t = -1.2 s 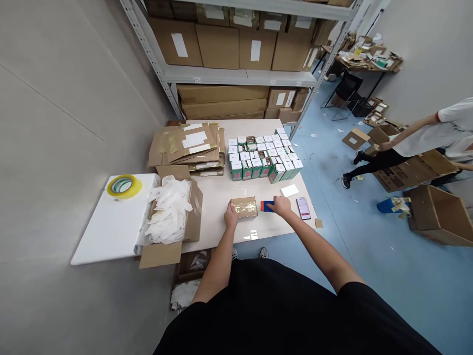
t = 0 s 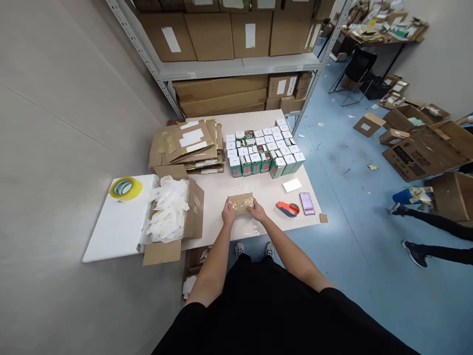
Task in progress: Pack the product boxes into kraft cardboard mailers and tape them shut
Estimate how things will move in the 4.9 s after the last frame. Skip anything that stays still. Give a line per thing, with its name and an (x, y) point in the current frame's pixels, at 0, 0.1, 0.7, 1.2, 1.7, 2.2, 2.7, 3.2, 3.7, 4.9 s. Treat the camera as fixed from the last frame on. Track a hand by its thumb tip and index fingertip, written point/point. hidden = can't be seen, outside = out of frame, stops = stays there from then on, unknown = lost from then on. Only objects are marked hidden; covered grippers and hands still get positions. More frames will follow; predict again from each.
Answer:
small kraft cardboard mailer box: (241, 204) (242, 204) (250, 196) (249, 193) (251, 196) stops
white adhesive label: (292, 184) (292, 184) (292, 184) (292, 184) (290, 183) (289, 185) (289, 181) (287, 179) (268, 173) (273, 163)
left hand: (229, 202)/(228, 199) (230, 202)/(229, 199) (245, 211)/(242, 198) (259, 189)/(259, 181) (284, 186)/(280, 183) (286, 184)/(281, 183) (287, 182)/(283, 179) (288, 176)/(285, 179) (267, 171)/(261, 171) (274, 171)/(271, 172)
right hand: (249, 205)/(250, 199) (249, 205)/(248, 199) (256, 209)/(259, 201) (277, 193)/(279, 182) (296, 189)/(295, 184) (292, 195)/(289, 191) (295, 182)/(295, 180) (294, 183)/(289, 176) (294, 175)/(293, 177) (292, 173)/(289, 174)

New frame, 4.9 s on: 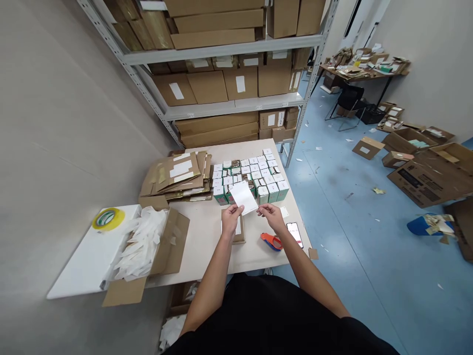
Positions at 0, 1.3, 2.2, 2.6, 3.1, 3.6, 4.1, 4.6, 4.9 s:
white adhesive label: (244, 197) (252, 202) (119, 264) outside outside outside (90, 331) (189, 239) (217, 227)
white label backing paper: hidden hidden (155, 264) outside outside outside hidden hidden hidden
left hand: (243, 206)/(242, 207) (247, 209)/(248, 206) (123, 269)/(135, 268) outside outside outside (121, 327)/(120, 329) (191, 251)/(188, 256) (213, 236)/(209, 240)
right hand: (259, 209)/(258, 209) (253, 211)/(254, 214) (201, 241)/(210, 240) (118, 318)/(132, 307) (127, 340)/(132, 335) unknown

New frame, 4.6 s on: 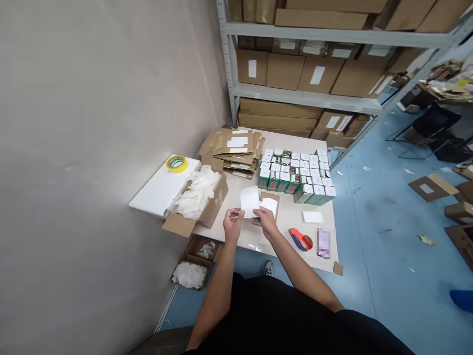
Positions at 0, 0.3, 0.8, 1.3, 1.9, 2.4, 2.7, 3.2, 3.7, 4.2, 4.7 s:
small kraft cardboard mailer box: (268, 207) (268, 207) (268, 207) (268, 207) (268, 207) (265, 206) (266, 207) (252, 203) (254, 199) (254, 209) (201, 260)
white adhesive label: (250, 201) (265, 203) (265, 203) (263, 201) (263, 202) (262, 204) (263, 206) hidden hidden hidden hidden
left hand: (244, 212)/(239, 215) (258, 208)/(253, 211) (259, 203)/(258, 204) (258, 204)/(257, 205) (258, 204)/(257, 204) (259, 203)/(258, 200) (267, 206)/(267, 198) (249, 203)/(247, 197) (253, 207)/(246, 195) (255, 219)/(240, 207) (210, 271)/(186, 264)
right hand: (252, 209)/(252, 213) (266, 211)/(267, 213) (268, 207)/(272, 206) stops

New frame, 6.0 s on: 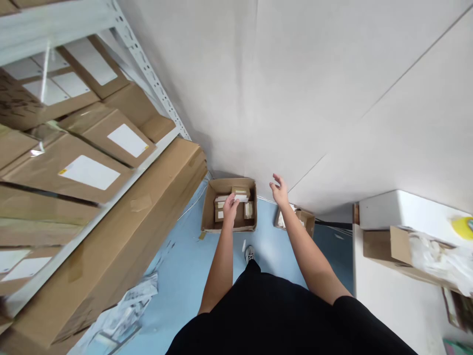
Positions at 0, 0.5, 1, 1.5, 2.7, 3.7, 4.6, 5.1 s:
small kraft cardboard mailer box: (240, 194) (263, 205) hidden hidden hidden hidden hidden hidden
orange and blue tape dispenser: outside outside outside outside outside outside (424, 214) (443, 209)
left hand: (239, 198)/(235, 192) (297, 204)/(292, 196) (434, 288)/(426, 269) outside outside outside (453, 201)/(454, 194) outside
right hand: (271, 183)/(273, 175) (317, 212)/(318, 202) (444, 314)/(455, 306) outside outside outside (434, 218)/(433, 217) (467, 232)/outside

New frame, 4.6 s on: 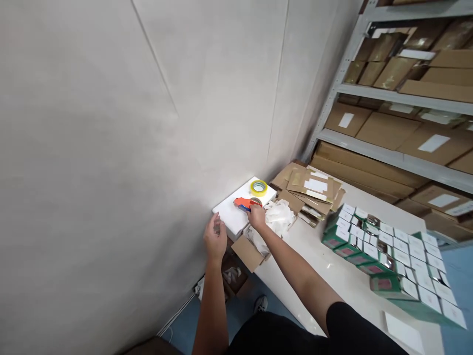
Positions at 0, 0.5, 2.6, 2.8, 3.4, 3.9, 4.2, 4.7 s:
green and white product box: (395, 287) (395, 287) (372, 270) (362, 266) (322, 272) (328, 278) stops
left hand: (221, 222)/(218, 213) (249, 211)/(249, 204) (376, 271)/(368, 262) (363, 268)/(356, 257) (328, 277)/(322, 268) (327, 288)/(329, 269) (332, 279)/(331, 272) (330, 272)/(330, 266)
right hand: (247, 211)/(247, 211) (259, 208)/(257, 201) (384, 278)/(379, 274) (371, 274)/(367, 271) (331, 271)/(327, 267) (336, 283)/(331, 282) (342, 286)/(334, 282) (327, 288)/(329, 277)

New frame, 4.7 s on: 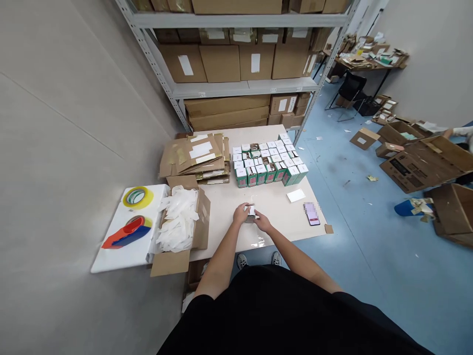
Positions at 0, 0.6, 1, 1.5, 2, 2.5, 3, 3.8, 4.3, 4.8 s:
cream tumbler with metal top: hidden hidden (251, 215) (252, 214) (250, 207) (255, 192) (251, 191) (254, 192) stops
left hand: (249, 208)/(248, 204) (251, 221)/(247, 208) (253, 223)/(246, 210) (251, 222)/(246, 210) (251, 223)/(245, 210) (242, 198)/(234, 187) (255, 183)/(231, 164) (258, 183)/(234, 165) (258, 183)/(233, 167) (257, 187)/(233, 165)
right hand: (253, 219)/(251, 211) (253, 216)/(255, 214) (260, 213)/(259, 209) (251, 219)/(253, 213) (248, 204)/(252, 196) (250, 180)/(254, 172) (258, 196)/(254, 176) (256, 206)/(262, 178) (255, 209)/(260, 179) (253, 209)/(261, 177)

